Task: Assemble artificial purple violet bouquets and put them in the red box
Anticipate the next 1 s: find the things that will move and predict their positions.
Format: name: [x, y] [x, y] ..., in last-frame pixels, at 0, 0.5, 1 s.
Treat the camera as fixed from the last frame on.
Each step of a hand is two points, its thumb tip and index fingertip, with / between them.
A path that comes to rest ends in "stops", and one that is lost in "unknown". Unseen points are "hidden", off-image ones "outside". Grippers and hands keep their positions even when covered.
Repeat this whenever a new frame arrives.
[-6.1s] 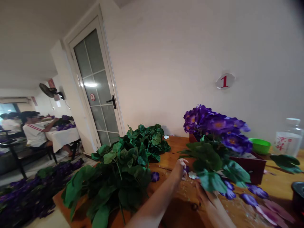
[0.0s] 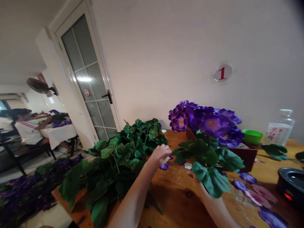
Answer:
artificial purple violet bouquet with green leaves: [207, 144] [216, 152] [215, 154]
left hand: [169, 157]/[169, 157] [169, 165]/[167, 163] [169, 164]/[167, 159]
right hand: [199, 174]/[199, 168] [192, 176]/[194, 185] [192, 180]/[192, 188]

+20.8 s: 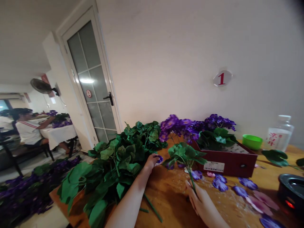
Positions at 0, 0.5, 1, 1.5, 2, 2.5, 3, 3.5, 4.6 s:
small purple fabric flower head: [160, 159] [160, 159] [161, 159] [162, 160] [159, 151] [156, 139] [155, 135] [157, 135] [162, 135]

